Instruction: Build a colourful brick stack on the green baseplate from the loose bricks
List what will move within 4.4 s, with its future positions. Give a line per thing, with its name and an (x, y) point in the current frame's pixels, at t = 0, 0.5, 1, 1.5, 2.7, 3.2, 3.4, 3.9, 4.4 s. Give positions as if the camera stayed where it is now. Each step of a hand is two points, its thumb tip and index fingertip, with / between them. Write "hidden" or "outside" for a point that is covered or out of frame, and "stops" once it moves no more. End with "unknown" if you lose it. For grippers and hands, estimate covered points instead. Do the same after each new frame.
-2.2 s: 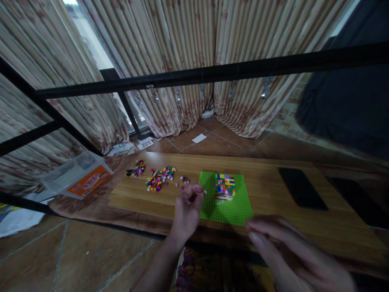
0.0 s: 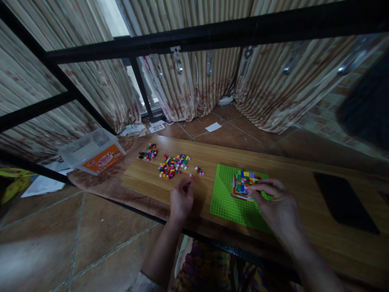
small dark pink brick: hidden hidden (235, 216) (254, 205) hidden hidden hidden hidden hidden
left hand: (192, 185)/(194, 181) (194, 182)/(197, 182) (235, 218)/(232, 216) (241, 212)/(238, 211) (240, 210)/(238, 188) (223, 204)/(220, 187) (196, 188)/(192, 177) (190, 177)/(192, 175) (218, 205)/(216, 206)
right hand: (250, 188)/(248, 190) (257, 199)/(255, 193) (237, 224)/(232, 217) (255, 213)/(249, 207) (249, 196)/(245, 191) (254, 201)/(250, 193) (260, 213)/(257, 205) (256, 230)/(253, 220) (240, 228)/(237, 220)

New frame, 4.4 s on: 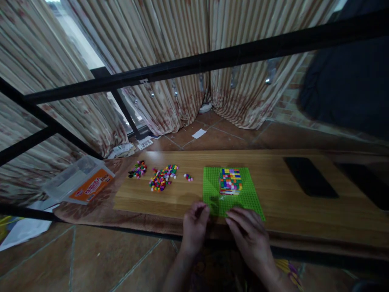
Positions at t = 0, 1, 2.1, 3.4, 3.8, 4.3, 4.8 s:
small red brick: hidden hidden hidden hidden hidden (228, 221) (244, 217)
left hand: (208, 206)/(207, 207) (224, 208)/(223, 207) (210, 203)/(210, 204) (184, 183)/(189, 180) (193, 187)/(194, 183) (227, 219)/(225, 225) (238, 222)/(238, 229)
right hand: (230, 222)/(226, 215) (241, 197)/(236, 194) (233, 187)/(232, 187) (246, 211)/(243, 204) (239, 212)/(235, 205) (230, 226)/(226, 227) (246, 217)/(241, 218)

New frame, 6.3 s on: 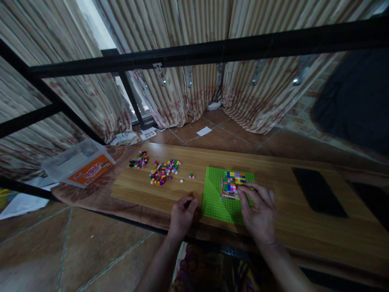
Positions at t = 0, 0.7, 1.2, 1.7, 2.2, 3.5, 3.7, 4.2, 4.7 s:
small purple brick: hidden hidden hidden (246, 210) (242, 188) (240, 188) (239, 188) (239, 189) (246, 191)
left hand: (198, 200)/(197, 204) (200, 201)/(198, 206) (228, 223)/(227, 233) (219, 210)/(218, 217) (190, 198)/(191, 198) (189, 198)/(191, 199) (189, 199)/(191, 199) (182, 188)/(182, 182) (182, 186)/(185, 186)
right hand: (240, 193)/(238, 189) (242, 199)/(239, 191) (230, 230)/(223, 225) (250, 215)/(245, 212) (244, 191)/(240, 187) (242, 191)/(241, 189) (240, 192)/(241, 188) (239, 192)/(243, 191) (246, 194)/(247, 193)

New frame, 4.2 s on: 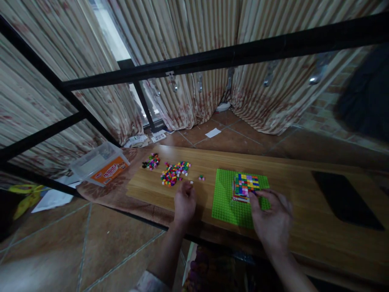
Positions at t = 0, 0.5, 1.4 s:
small purple brick: (251, 192) (259, 194) (220, 215)
left hand: (192, 190)/(192, 184) (193, 187)/(195, 188) (215, 205)/(213, 208)
right hand: (251, 195)/(256, 194) (259, 197)/(260, 196) (222, 218)/(220, 218)

